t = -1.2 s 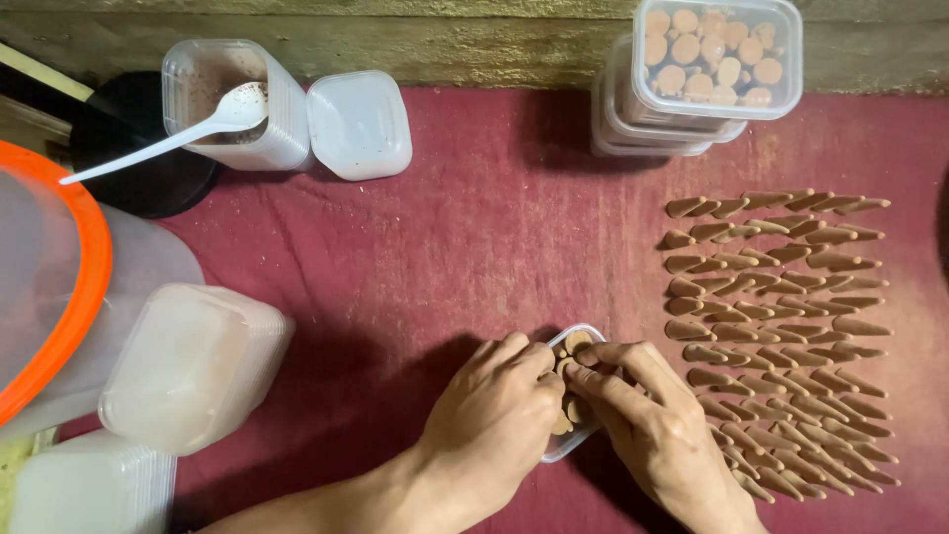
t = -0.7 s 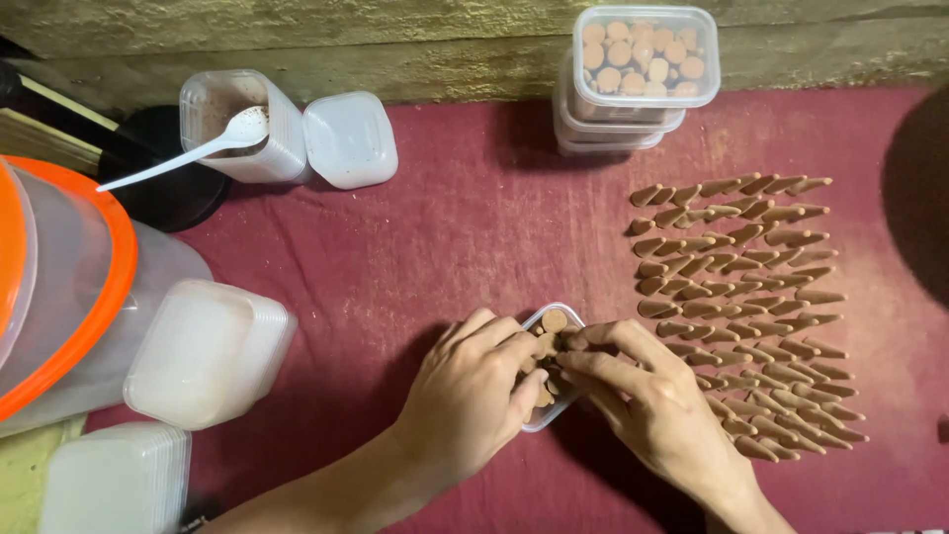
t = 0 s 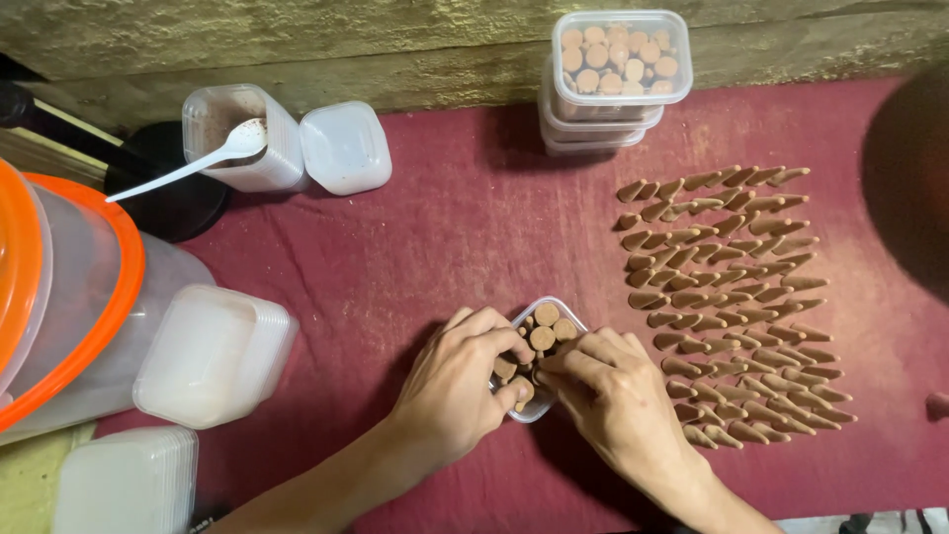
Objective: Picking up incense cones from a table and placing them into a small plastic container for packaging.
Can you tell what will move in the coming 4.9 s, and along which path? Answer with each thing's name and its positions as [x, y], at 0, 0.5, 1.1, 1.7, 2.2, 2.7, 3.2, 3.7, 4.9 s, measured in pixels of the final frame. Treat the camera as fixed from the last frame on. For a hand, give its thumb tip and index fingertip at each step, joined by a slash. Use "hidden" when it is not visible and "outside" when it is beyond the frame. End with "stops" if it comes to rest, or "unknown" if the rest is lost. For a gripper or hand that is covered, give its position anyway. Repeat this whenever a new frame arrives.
small clear plastic container of incense cones: [535, 359] [524, 347] [525, 357] [525, 357] [525, 357] [540, 359] [535, 361] [538, 363] [516, 377]
brown incense cone: [939, 405] [939, 405] [929, 399] [908, 405] [718, 400] [581, 372] [551, 363] hidden hidden
left hand: [526, 392]/[528, 366] [626, 390]/[638, 381] [916, 462]/outside outside [768, 404]/[763, 401] [561, 430]/[559, 385] [524, 415]/[544, 382] [531, 413]/[546, 380] [503, 434]/[478, 347]
right hand: [541, 378]/[547, 375] [747, 387]/[757, 386] outside outside [767, 454]/[809, 432] [599, 405]/[610, 372] [563, 387]/[560, 364] [575, 374]/[560, 357] [539, 398]/[548, 368]

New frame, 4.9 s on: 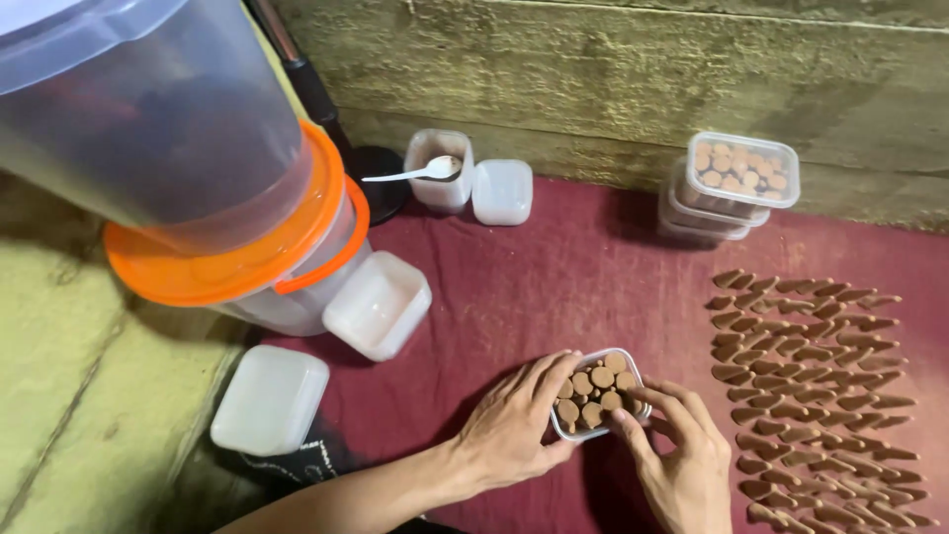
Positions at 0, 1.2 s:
small clear plastic container of incense cones: [598, 395] [488, 402]
left hand: [579, 437]/[578, 353] [379, 366]/[309, 310]
right hand: [617, 414]/[628, 393] [396, 307]/[418, 267]

